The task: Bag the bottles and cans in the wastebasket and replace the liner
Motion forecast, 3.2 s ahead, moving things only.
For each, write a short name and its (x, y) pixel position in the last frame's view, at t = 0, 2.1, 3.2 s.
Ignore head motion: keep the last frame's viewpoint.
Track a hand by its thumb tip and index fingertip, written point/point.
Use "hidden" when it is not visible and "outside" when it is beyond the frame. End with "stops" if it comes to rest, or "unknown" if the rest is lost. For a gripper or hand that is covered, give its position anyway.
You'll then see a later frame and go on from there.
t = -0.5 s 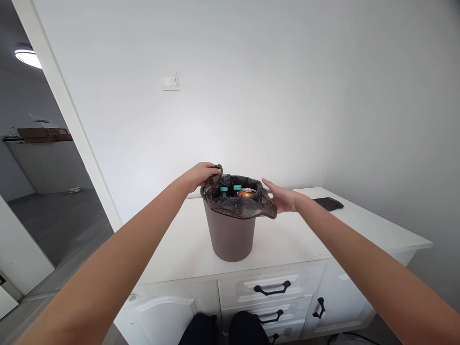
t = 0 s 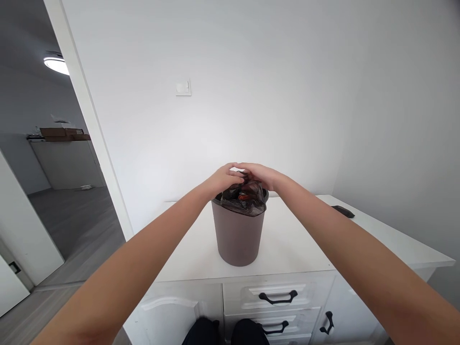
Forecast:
dark trash bag filled with bottles and cans: (241, 195) outside (228, 209)
mauve plastic wastebasket: (239, 232) (350, 208) (348, 214)
left hand: (244, 181)/(241, 167) (375, 181)/(347, 167) (203, 172)/(207, 171)
right hand: (237, 169)/(238, 175) outside (244, 163)/(246, 164)

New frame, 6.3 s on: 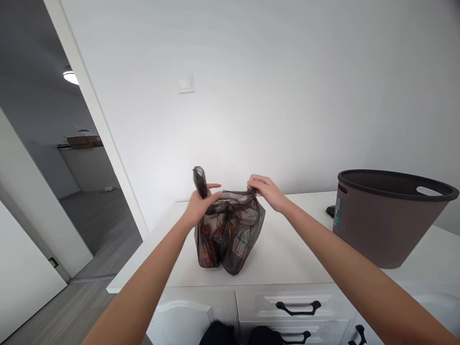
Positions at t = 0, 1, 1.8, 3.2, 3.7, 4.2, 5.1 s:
dark trash bag filled with bottles and cans: (229, 230) (217, 260) (219, 251) (215, 258) (218, 253) (210, 252) (209, 257)
left hand: (222, 191)/(220, 188) (227, 210)/(228, 209) (209, 203)/(217, 205) (231, 210)/(233, 208) (228, 200)/(236, 212) (218, 199)/(223, 209) (221, 204)/(226, 208)
right hand: (249, 181)/(253, 189) (215, 204)/(215, 202) (244, 194)/(247, 200) (214, 206)/(205, 207) (231, 195)/(233, 195) (227, 190)/(232, 193) (220, 217)/(219, 194)

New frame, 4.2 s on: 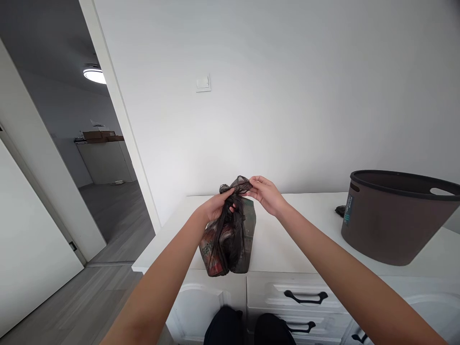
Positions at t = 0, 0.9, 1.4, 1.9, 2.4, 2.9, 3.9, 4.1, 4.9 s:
dark trash bag filled with bottles and cans: (229, 235) (227, 239) (224, 241) (225, 243) (226, 245) (227, 248) (224, 253) (223, 254) (219, 253)
left hand: (235, 189)/(239, 199) (240, 192)/(242, 198) (233, 190)/(233, 200) (236, 194)/(235, 202) (236, 198)/(238, 206) (239, 199)/(240, 211) (236, 205)/(240, 202) (235, 206)/(239, 202) (228, 206)/(233, 201)
right hand: (247, 179)/(251, 183) (236, 205)/(236, 185) (232, 206)/(236, 203) (232, 203)/(232, 191) (236, 205)/(231, 200) (241, 210)/(235, 205) (238, 208)/(239, 208) (238, 209)/(240, 210) (237, 208)/(236, 205)

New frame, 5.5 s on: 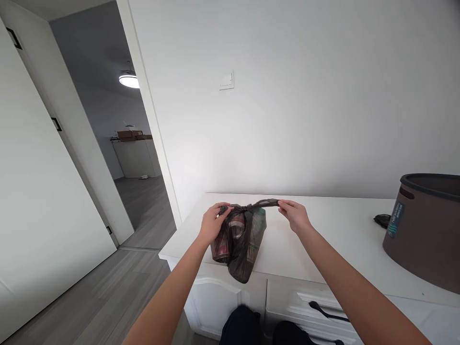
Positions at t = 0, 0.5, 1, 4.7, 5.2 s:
dark trash bag filled with bottles and cans: (239, 240) (237, 245) (223, 254) outside outside
empty dark plastic bin liner: (382, 220) (382, 220) (382, 220) (387, 213) (365, 284)
left hand: (231, 207)/(235, 208) (222, 208)/(222, 217) (227, 197)/(231, 203) unknown
right hand: (273, 200)/(278, 201) (275, 192)/(277, 195) (236, 226)/(235, 222) (373, 223)/(372, 221) (380, 316)/(372, 310)

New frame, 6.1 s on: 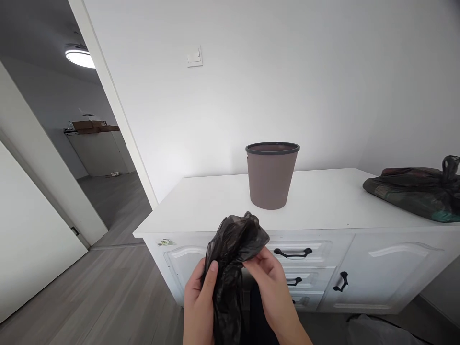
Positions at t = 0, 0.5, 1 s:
empty dark plastic bin liner: (231, 264) (237, 285) (248, 288)
left hand: (217, 262)/(216, 249) (206, 265)/(205, 258) (238, 283)/(235, 284)
right hand: (240, 254)/(239, 252) (295, 251)/(291, 246) (260, 263)/(264, 279)

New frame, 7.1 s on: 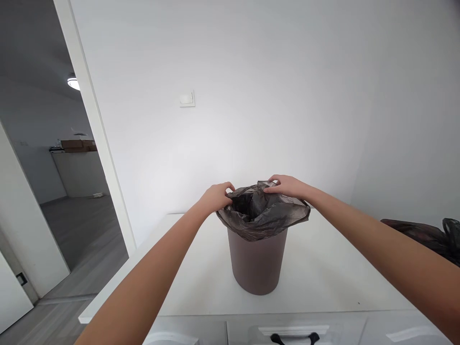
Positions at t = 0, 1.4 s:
right hand: (264, 189)/(267, 183) (277, 186)/(274, 188)

